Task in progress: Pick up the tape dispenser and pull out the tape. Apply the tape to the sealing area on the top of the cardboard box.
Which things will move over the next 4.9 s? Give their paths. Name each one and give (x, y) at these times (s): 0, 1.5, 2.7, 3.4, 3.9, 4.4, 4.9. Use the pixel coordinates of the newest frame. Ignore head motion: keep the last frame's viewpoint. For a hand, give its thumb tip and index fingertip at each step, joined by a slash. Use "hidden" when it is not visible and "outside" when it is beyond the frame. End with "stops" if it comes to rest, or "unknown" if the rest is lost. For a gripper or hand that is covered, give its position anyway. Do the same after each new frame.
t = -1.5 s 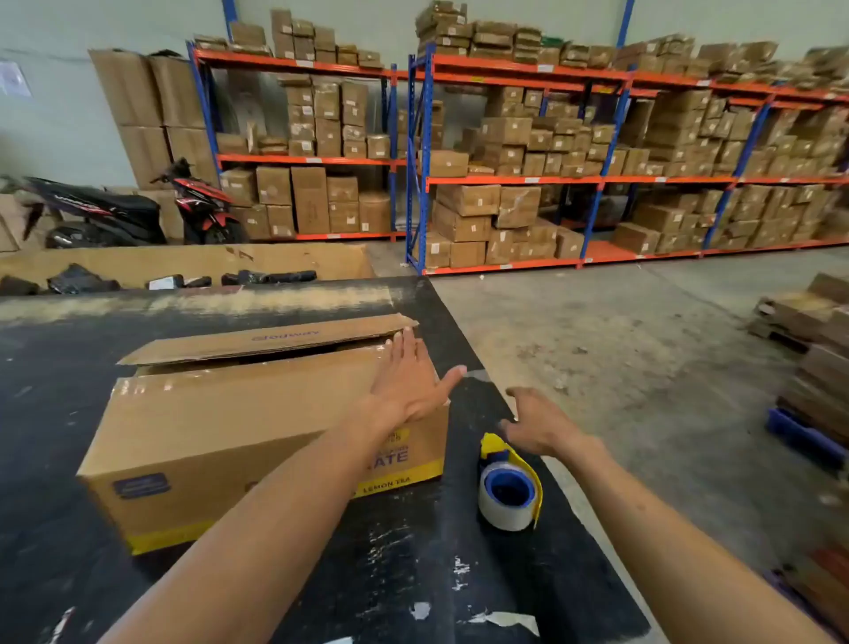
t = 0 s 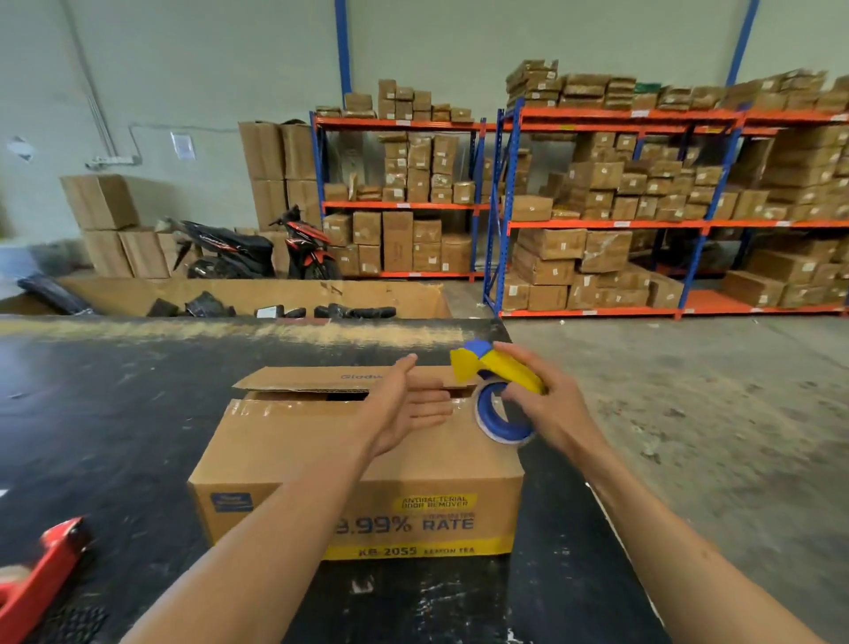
yellow and blue tape dispenser: (501, 389) (310, 382) (299, 388) (328, 385) (380, 391) (412, 387) (442, 389)
left hand: (420, 359)/(445, 387) (243, 388)/(238, 377) (250, 381)/(244, 371) (265, 393)/(258, 377) (335, 410)/(333, 388) (343, 412)/(344, 391) (382, 406)/(375, 383)
right hand: (507, 389)/(495, 346) (307, 382)/(289, 363) (288, 386)/(277, 368) (310, 385)/(306, 373) (365, 386)/(354, 376) (396, 385)/(383, 374) (427, 387)/(411, 373)

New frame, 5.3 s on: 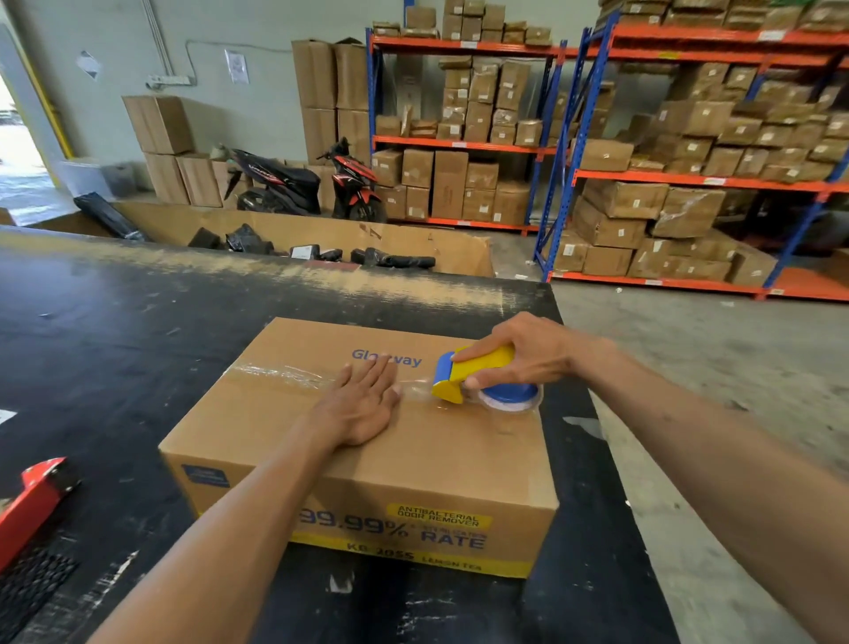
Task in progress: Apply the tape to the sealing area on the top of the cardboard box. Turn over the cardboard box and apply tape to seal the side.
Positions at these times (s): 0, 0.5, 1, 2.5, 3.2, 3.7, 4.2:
Glodway cardboard box: (371, 445) (371, 445) (371, 445) (371, 445) (371, 445) (404, 421) (417, 435)
yellow and blue tape dispenser: (488, 377) (543, 386) (553, 388) (617, 409) (590, 407) (568, 373) (484, 378)
left hand: (396, 385)/(392, 358) (421, 368)/(408, 346) (461, 368)/(442, 345) (525, 382)/(489, 357) (540, 399)/(490, 359) (493, 460)/(499, 389) (476, 510)/(490, 440)
right hand: (469, 377)/(451, 353) (522, 387)/(501, 364) (540, 386)/(517, 361) (606, 416)/(574, 384) (583, 422)/(564, 394) (561, 343)/(557, 330) (500, 346)/(490, 336)

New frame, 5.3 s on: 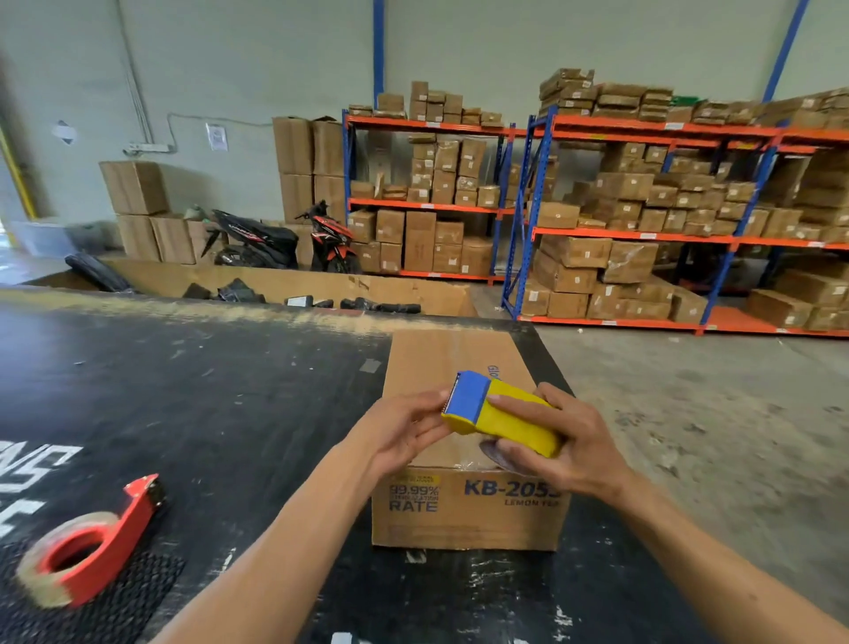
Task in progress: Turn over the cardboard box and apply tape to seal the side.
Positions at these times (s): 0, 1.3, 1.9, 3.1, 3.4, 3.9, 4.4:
yellow and blue tape dispenser: (501, 420) (456, 461) (465, 458) (571, 462) (609, 460) (662, 460) (608, 489)
left hand: (447, 397)/(455, 392) (369, 422)/(353, 387) (418, 449)/(410, 424) (484, 478)/(486, 432) (492, 470)/(490, 430) (547, 473)/(540, 422) (553, 472)/(539, 426)
right hand: (500, 440)/(493, 392) (450, 485)/(430, 449) (465, 484)/(441, 447) (582, 490)/(547, 458) (632, 484)/(586, 448) (681, 493)/(641, 464) (648, 530)/(623, 505)

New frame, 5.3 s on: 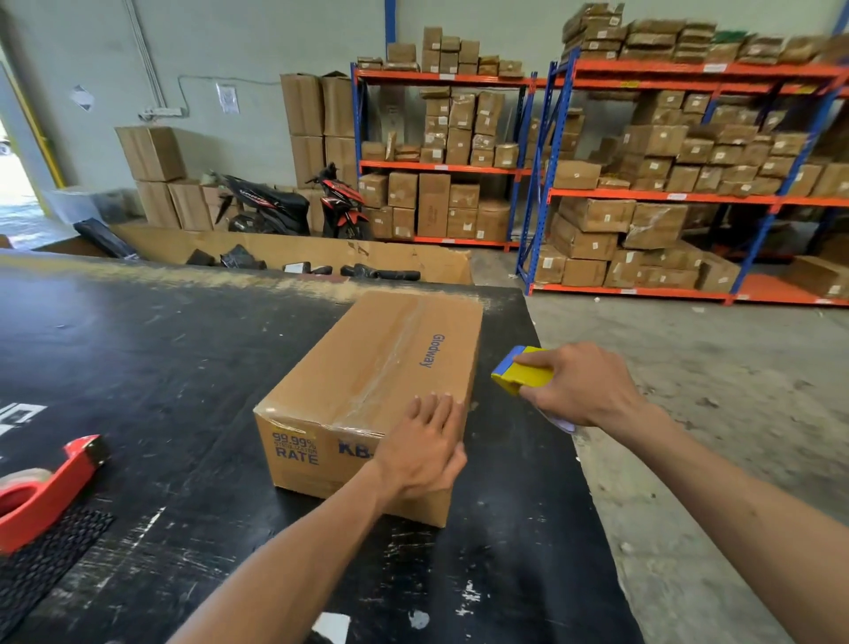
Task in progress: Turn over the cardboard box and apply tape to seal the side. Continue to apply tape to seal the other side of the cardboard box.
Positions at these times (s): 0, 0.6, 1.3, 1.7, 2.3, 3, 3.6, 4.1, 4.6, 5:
Glodway cardboard box: (378, 398) (382, 398) (382, 410) (360, 419) (404, 406) (409, 394) stops
yellow and blue tape dispenser: (531, 380) (490, 364) (477, 356) (499, 345) (490, 360) (478, 367) (474, 352) (419, 379) (416, 403) (398, 416)
left hand: (457, 451)/(446, 414) (411, 431)/(410, 384) (383, 443)/(377, 382) (414, 461)/(395, 384) (396, 449)/(417, 398) (399, 445)/(414, 388) (365, 325)/(400, 352) (369, 370)/(375, 351) (309, 406)/(296, 373) (308, 410)/(292, 381)
right hand: (525, 381)/(515, 352) (472, 345)/(479, 322) (463, 336)/(473, 318) (484, 322)/(494, 308) (476, 339)/(488, 325) (466, 345)/(474, 326) (465, 368)/(471, 317) (416, 408)/(408, 356) (411, 430)/(392, 393) (391, 437)/(375, 407)

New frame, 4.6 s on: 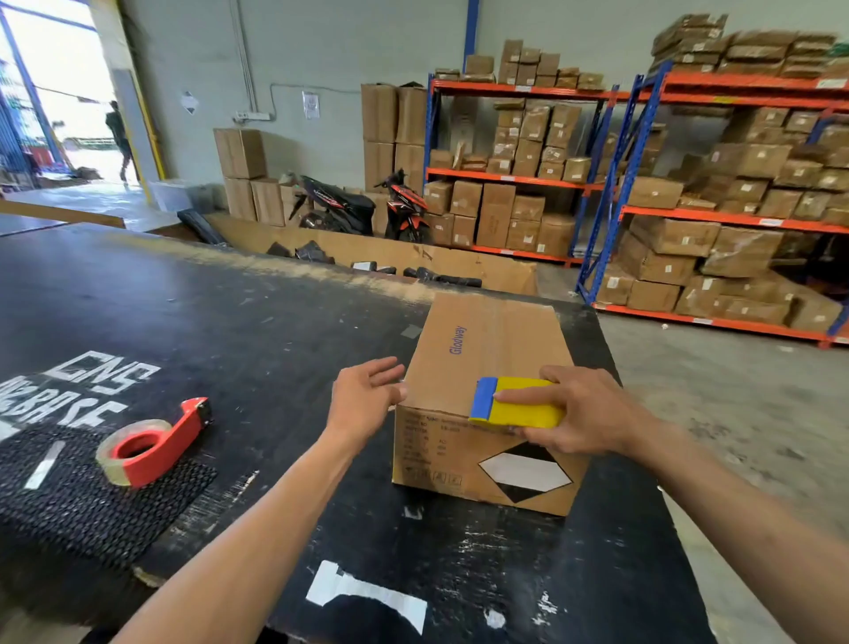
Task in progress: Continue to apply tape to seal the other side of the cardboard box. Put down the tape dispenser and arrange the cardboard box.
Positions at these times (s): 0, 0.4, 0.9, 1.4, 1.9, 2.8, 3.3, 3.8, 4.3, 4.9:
yellow and blue tape dispenser: (519, 404) (493, 410) (497, 402) (497, 397) (604, 410) (688, 435) (666, 476) (652, 522) (638, 526) (599, 485)
left hand: (406, 394)/(393, 362) (401, 399)/(387, 369) (404, 388)/(407, 355) (444, 413)/(449, 389) (451, 415)/(458, 385) (526, 428)/(530, 387) (552, 435)/(530, 397) (606, 425)/(570, 396) (617, 406)/(587, 387) (436, 373)/(447, 376)
right hand: (514, 429)/(493, 392) (493, 433)/(471, 403) (493, 430)/(471, 398) (502, 435)/(479, 405) (602, 448)/(568, 416) (670, 475)/(632, 438) (626, 494)/(597, 461) (625, 495)/(625, 495) (631, 493)/(645, 489) (536, 409)/(531, 391)

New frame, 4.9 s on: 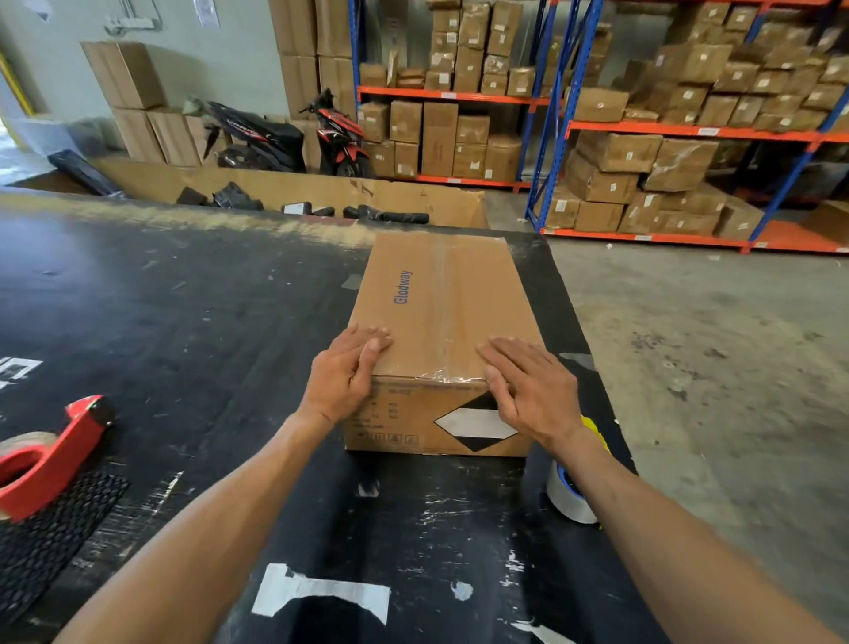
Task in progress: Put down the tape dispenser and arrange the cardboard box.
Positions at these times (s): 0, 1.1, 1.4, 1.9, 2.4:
Glodway cardboard box: (442, 343) (401, 346) (394, 344) (403, 348) (394, 334)
left hand: (376, 340)/(390, 338) (341, 321)/(285, 308) (373, 383)/(317, 325) (337, 395)/(317, 316) (309, 362)/(317, 302)
right hand: (492, 366)/(486, 346) (414, 359)/(422, 350) (447, 359)/(444, 329) (466, 368)/(487, 320) (475, 367)/(491, 326)

